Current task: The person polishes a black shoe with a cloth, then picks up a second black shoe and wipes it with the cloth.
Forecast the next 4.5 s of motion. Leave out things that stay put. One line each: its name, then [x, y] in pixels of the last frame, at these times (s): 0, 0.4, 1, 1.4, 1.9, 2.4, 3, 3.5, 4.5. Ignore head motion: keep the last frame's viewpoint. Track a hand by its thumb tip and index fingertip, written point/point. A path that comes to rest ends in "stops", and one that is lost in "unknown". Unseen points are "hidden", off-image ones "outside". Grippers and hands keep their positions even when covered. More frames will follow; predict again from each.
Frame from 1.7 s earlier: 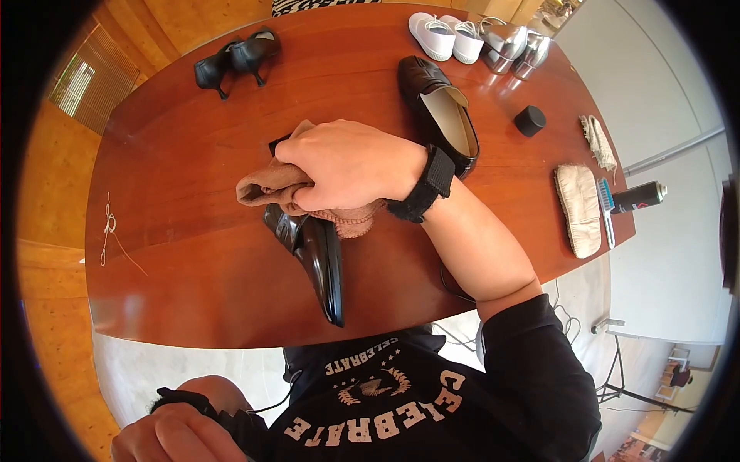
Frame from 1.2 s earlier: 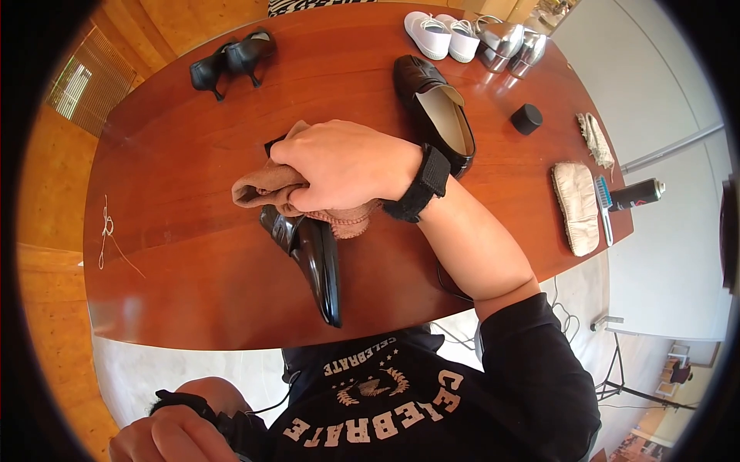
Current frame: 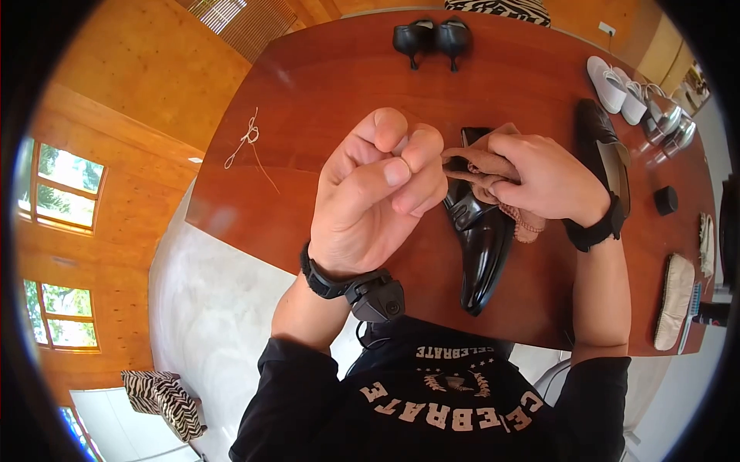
brown cloth: [491, 172] [491, 172] [488, 170] [489, 170] [490, 167] [506, 147] [499, 169] [503, 148] [494, 163]
left hand: [398, 167]/[381, 150] [401, 166]/[373, 155] [157, 456]/[154, 433] outside [305, 202]/[328, 188] [479, 186]/[470, 185] [482, 203]/[494, 180] [477, 204]/[479, 199] [478, 200]/[487, 186]
right hand: [492, 186]/[499, 169] [494, 187]/[501, 166] [498, 185]/[505, 167] [499, 186]/[506, 168] [500, 180]/[509, 164] [511, 150]/[513, 132] [504, 176]/[500, 157] [503, 149]/[507, 135] [497, 172]/[494, 153]

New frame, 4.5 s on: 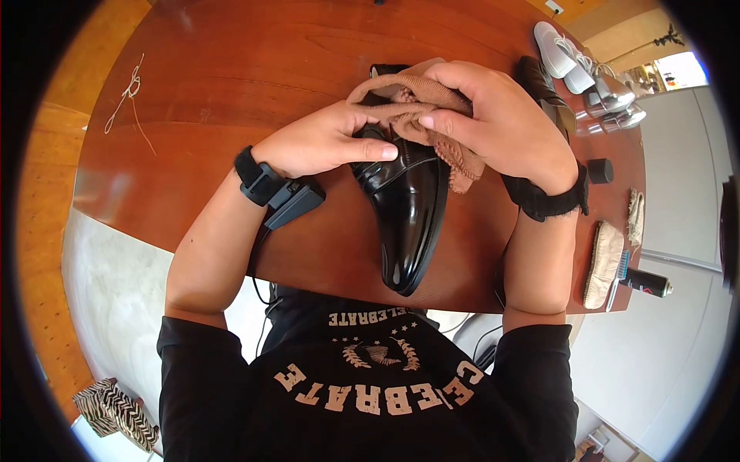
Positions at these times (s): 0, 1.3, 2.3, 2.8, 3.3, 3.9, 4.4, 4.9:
brown cloth: [424, 106] [432, 96] [444, 121] [439, 122] [437, 122] stops
left hand: [398, 151]/[408, 133] [395, 120]/[411, 108] [384, 103]/[399, 118] [367, 110]/[366, 122] [364, 135]/[364, 134] [352, 136]/[341, 140] [361, 133]/[343, 141] [371, 128]/[341, 143]
right hand: [428, 117]/[425, 93] [445, 105]/[439, 84] [454, 138]/[448, 112] [455, 138]/[449, 114] [455, 133]/[444, 114] [449, 133]/[418, 102] stops

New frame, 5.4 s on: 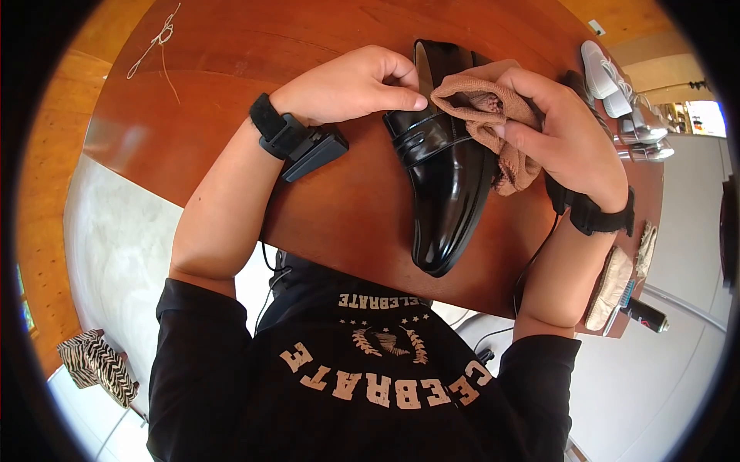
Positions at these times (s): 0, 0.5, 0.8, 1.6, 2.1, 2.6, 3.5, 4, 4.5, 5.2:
left hand: [424, 106]/[411, 108] [408, 103]/[419, 110] [426, 96]/[419, 107] [411, 104]/[415, 108] [419, 93]/[409, 110] [423, 93]/[417, 106] [423, 100]/[414, 115] [422, 103]/[415, 116] [420, 106]/[417, 115] [421, 98]/[415, 113]
right hand: [510, 131]/[490, 103] [506, 132]/[491, 103] [507, 130]/[490, 102] [506, 128]/[486, 101] [510, 127]/[478, 98] [501, 132]/[486, 103] [504, 130]/[484, 102] [509, 126]/[479, 97] stops

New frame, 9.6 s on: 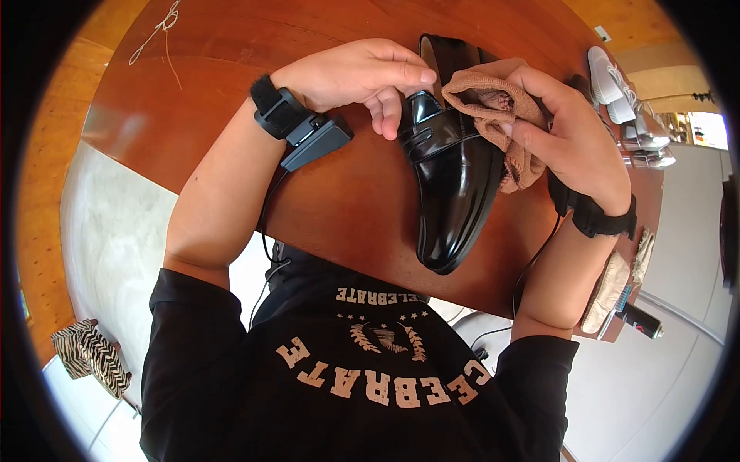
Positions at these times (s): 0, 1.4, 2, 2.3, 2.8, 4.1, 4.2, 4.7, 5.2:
brown cloth: [497, 111] [487, 138] [491, 106] stops
glossy black loafer: [452, 146] [450, 173] [451, 145] stops
left hand: [437, 79]/[426, 100] [429, 95]/[428, 105] [430, 89]/[430, 101] [427, 97]/[425, 105] [417, 103]/[424, 106] [434, 75]/[421, 94] [435, 76]/[421, 95] [433, 87]/[423, 97] [426, 104]/[430, 97]
right hand: [517, 122]/[487, 92] [511, 154]/[493, 126] [498, 121]/[483, 85] [499, 122]/[483, 88] [504, 123]/[486, 88] [499, 121]/[484, 89] stops

